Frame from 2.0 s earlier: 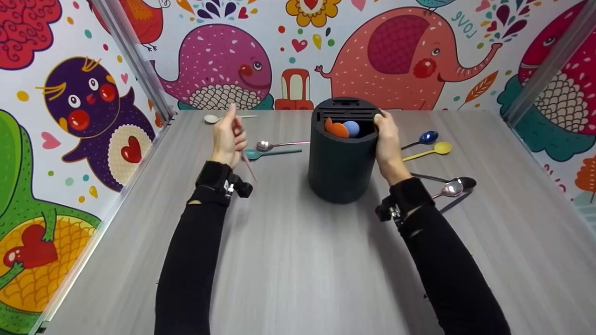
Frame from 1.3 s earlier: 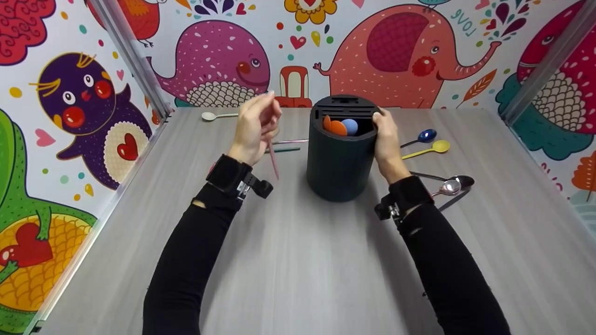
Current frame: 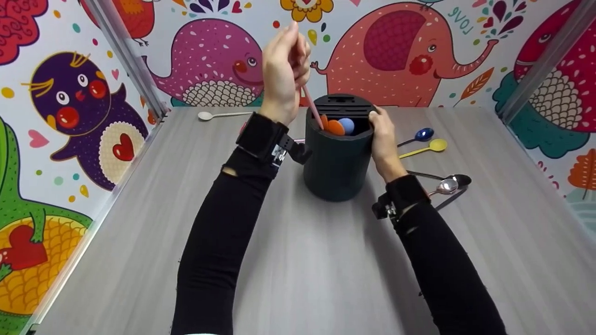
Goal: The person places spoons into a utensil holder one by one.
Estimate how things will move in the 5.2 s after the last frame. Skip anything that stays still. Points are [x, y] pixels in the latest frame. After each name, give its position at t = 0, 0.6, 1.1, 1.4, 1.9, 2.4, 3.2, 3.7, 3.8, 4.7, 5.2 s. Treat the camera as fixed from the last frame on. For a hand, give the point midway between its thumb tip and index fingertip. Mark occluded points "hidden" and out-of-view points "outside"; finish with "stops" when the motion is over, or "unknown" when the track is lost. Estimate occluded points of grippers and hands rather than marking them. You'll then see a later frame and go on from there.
pink plastic spoon: [306, 93] [325, 117] hidden hidden hidden [328, 125] stops
teal plastic spoon: [265, 150] [265, 150] [265, 150] [265, 150] [265, 150] [265, 150] [265, 150] [265, 150] [265, 150] [277, 148] [275, 150]
left hand: [298, 48] [327, 86] [333, 104] [337, 110] [335, 114] [324, 106] [261, 109] [254, 137] [255, 142] [258, 162] [255, 149]

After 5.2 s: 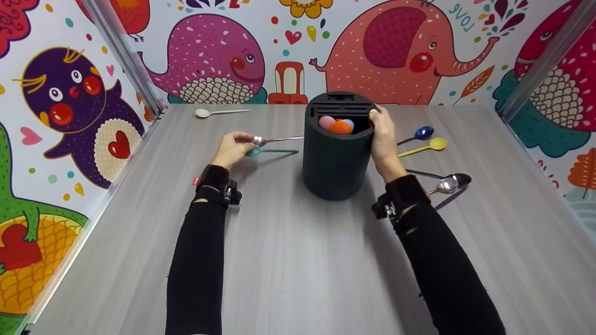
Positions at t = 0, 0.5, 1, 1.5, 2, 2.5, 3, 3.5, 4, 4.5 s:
teal plastic spoon: [271, 151] [267, 140] [259, 158] [273, 150] [285, 113] [299, 85] [312, 105] hidden hidden hidden
left hand: [253, 147] [252, 131] [259, 120] [274, 111] [278, 65] [284, 34] [309, 62] [326, 88] [336, 101] [343, 111]

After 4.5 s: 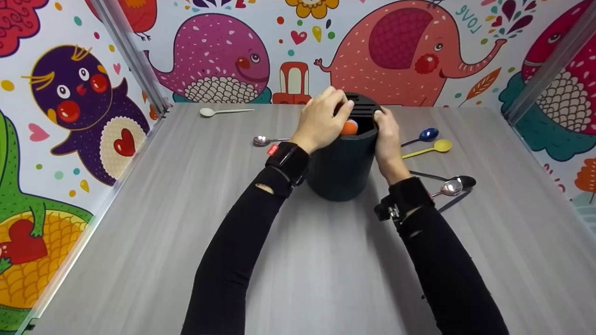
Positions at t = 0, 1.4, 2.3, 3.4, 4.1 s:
left hand: [348, 111] [345, 112] [297, 96] [264, 149] [266, 155]

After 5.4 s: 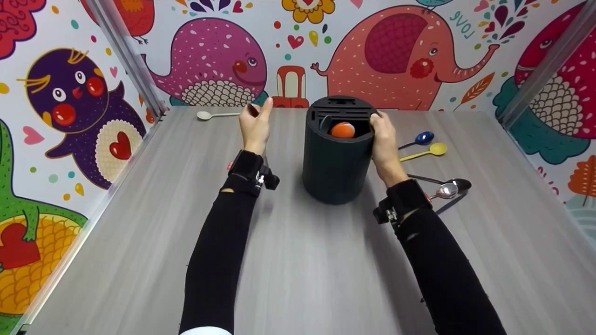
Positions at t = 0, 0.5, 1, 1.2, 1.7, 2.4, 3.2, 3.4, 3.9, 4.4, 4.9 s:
shiny metal spoon: [259, 133] [283, 130] [291, 103] [294, 85] [307, 97] [318, 118] hidden hidden hidden hidden [325, 116]
left hand: [265, 112] [282, 95] [284, 63] [288, 52] [303, 63] [315, 90] [332, 110] [333, 114] [331, 114] [327, 113] [326, 114]

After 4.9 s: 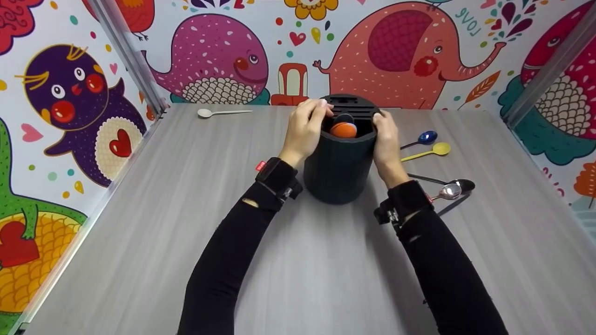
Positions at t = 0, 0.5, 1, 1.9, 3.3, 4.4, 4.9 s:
off-white plastic spoon: [224, 112] [224, 112] [224, 112] [230, 97] [233, 102] [226, 149] [231, 139]
left hand: [328, 113] [309, 104] [235, 92] [216, 116] [219, 126] [216, 143] [230, 130]

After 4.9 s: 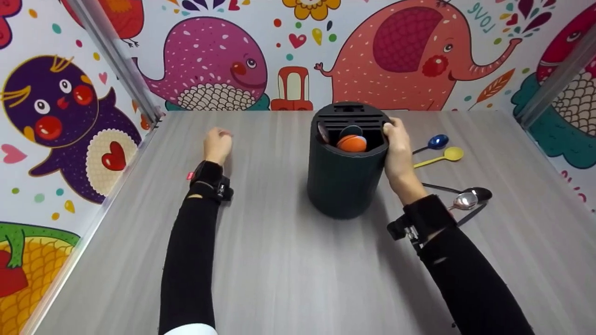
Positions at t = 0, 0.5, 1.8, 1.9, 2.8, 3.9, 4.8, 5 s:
off-white plastic spoon: [229, 165] [241, 152] [297, 102] [304, 103] [326, 127] hidden [336, 134] [336, 134]
left hand: [229, 140] [246, 122] [281, 50] [289, 51] [329, 91] [349, 123] [346, 132] [346, 134]

